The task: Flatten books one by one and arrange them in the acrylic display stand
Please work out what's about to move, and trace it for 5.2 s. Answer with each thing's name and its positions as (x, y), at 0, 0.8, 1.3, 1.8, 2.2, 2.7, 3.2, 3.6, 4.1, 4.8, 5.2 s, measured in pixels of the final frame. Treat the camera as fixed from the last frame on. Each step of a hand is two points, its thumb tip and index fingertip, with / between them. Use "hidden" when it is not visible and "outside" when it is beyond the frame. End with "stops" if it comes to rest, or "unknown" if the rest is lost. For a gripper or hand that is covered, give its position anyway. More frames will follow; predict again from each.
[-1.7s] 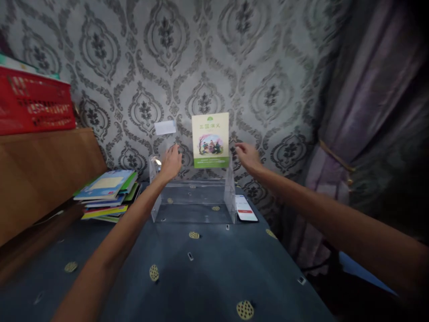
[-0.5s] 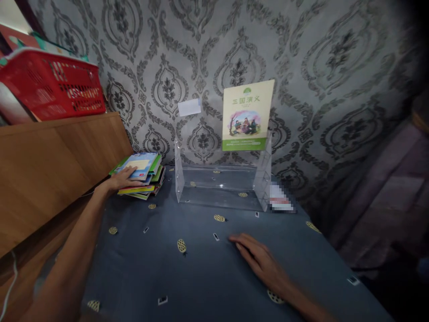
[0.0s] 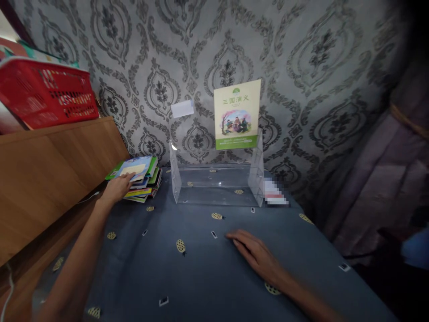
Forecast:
blue picture book: (134, 169) (145, 217) (154, 242) (174, 259) (231, 265) (244, 260) (245, 261) (244, 260) (242, 259) stops
left hand: (131, 182)/(135, 173) (151, 239)/(153, 229) (148, 224)/(144, 215) (169, 238)/(168, 224) (217, 240)/(215, 224) (228, 238)/(227, 222) (228, 239)/(227, 223) (225, 237)/(221, 216) (225, 237)/(221, 217) (227, 238)/(223, 222) (228, 238)/(225, 222)
right hand: (235, 241)/(224, 237) (234, 241)/(223, 239) (233, 244)/(223, 241) (230, 247)/(222, 240) (237, 238)/(229, 229) (248, 237)/(240, 230) (247, 236)/(238, 230) (226, 237)/(213, 224) (232, 232)/(230, 218) (242, 228)/(238, 218) (254, 217)/(244, 210)

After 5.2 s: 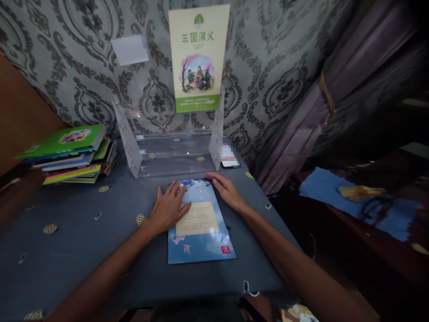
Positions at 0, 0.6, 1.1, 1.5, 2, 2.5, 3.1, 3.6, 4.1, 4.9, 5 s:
left hand: (188, 202)/(187, 188) (208, 204)/(216, 195) (221, 267)/(235, 250) (220, 269)/(232, 254) (171, 191)/(179, 188) (171, 193)/(179, 188) (173, 193)/(179, 185) (214, 243)/(214, 214) (225, 253)/(226, 228) (214, 256)/(221, 240) (212, 260)/(219, 243)
right hand: (212, 180)/(203, 175) (212, 177)/(205, 172) (211, 179)/(204, 174) (204, 190)/(198, 183) (182, 215)/(172, 211) (177, 246)/(167, 243) (199, 202)/(195, 191) (202, 186)/(198, 178) (203, 187)/(198, 179) (205, 193)/(201, 183) (206, 195)/(203, 184)

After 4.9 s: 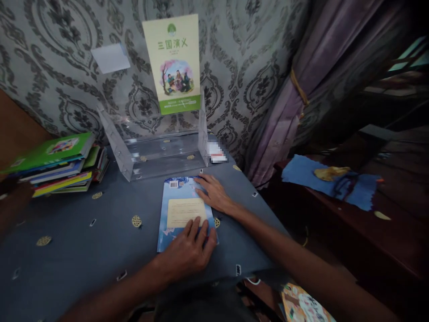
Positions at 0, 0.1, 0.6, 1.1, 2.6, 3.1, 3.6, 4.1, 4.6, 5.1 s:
left hand: (207, 246)/(213, 231) (205, 250)/(211, 234) (183, 256)/(195, 243) (150, 255)/(165, 239) (144, 199)/(155, 190) (146, 200)/(155, 193) (159, 213)/(159, 202) (160, 214)/(160, 202) (208, 248)/(218, 237) (213, 205)/(219, 198)
right hand: (196, 189)/(193, 180) (198, 191)/(194, 181) (207, 205)/(206, 192) (219, 235)/(216, 221) (157, 208)/(150, 209) (154, 246)/(141, 250) (163, 250)/(147, 249) (200, 249)/(187, 237) (227, 268)/(209, 255) (227, 266)/(211, 254)

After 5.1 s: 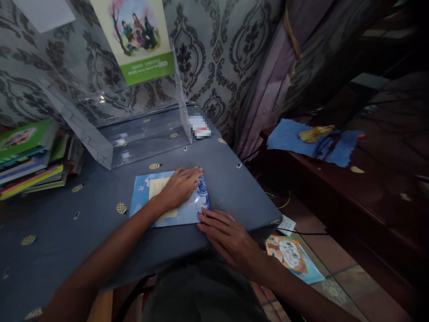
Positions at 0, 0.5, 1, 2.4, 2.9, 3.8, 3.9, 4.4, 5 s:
blue picture book: (170, 196) (168, 199) (157, 187) (177, 186) (181, 188) (179, 189) stops
left hand: (197, 181)/(203, 174) (192, 169)/(184, 171) (138, 233)/(145, 188) (154, 180)/(155, 172) (153, 182)/(155, 175) (164, 171)/(169, 164) (171, 167)/(177, 160) (182, 164)/(188, 158) (185, 176)/(194, 169)
right hand: (210, 235)/(195, 227) (202, 212)/(208, 181) (205, 203)/(189, 191) (166, 183)/(151, 171) (153, 175)/(142, 168) (185, 149)/(176, 143) (186, 147)/(177, 142) (185, 147)/(177, 142) (186, 152)/(176, 145)

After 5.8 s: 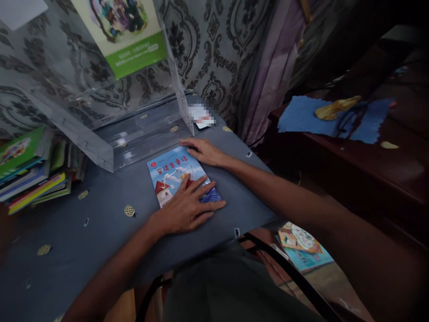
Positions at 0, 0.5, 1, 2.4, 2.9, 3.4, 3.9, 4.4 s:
left hand: (211, 214)/(224, 203) (210, 214)/(224, 204) (209, 216)/(219, 206) (205, 209)/(202, 201) (201, 204)/(202, 199) (199, 201)/(201, 196) (166, 177)/(172, 175) (149, 170)/(150, 167)
right hand: (188, 151)/(177, 143) (186, 155)/(176, 147) (182, 164)/(176, 157) (205, 185)/(193, 179) (204, 184)/(197, 175) stops

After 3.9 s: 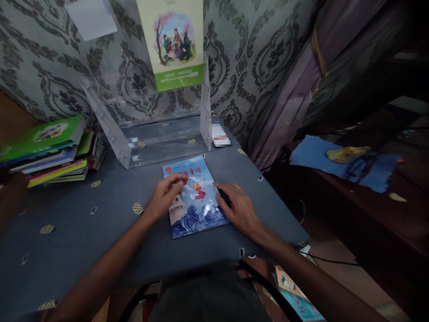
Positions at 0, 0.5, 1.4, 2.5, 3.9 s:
blue picture book: (194, 194) (195, 192) (193, 193) (179, 202) (178, 201)
left hand: (184, 182)/(189, 182) (167, 172)/(168, 170) (172, 178)/(173, 176) (193, 177)/(193, 176) (191, 180)/(195, 176)
right hand: (218, 195)/(209, 185) (218, 194)/(209, 185) (217, 195)/(210, 186) (204, 209)/(195, 208) (188, 248)/(187, 246)

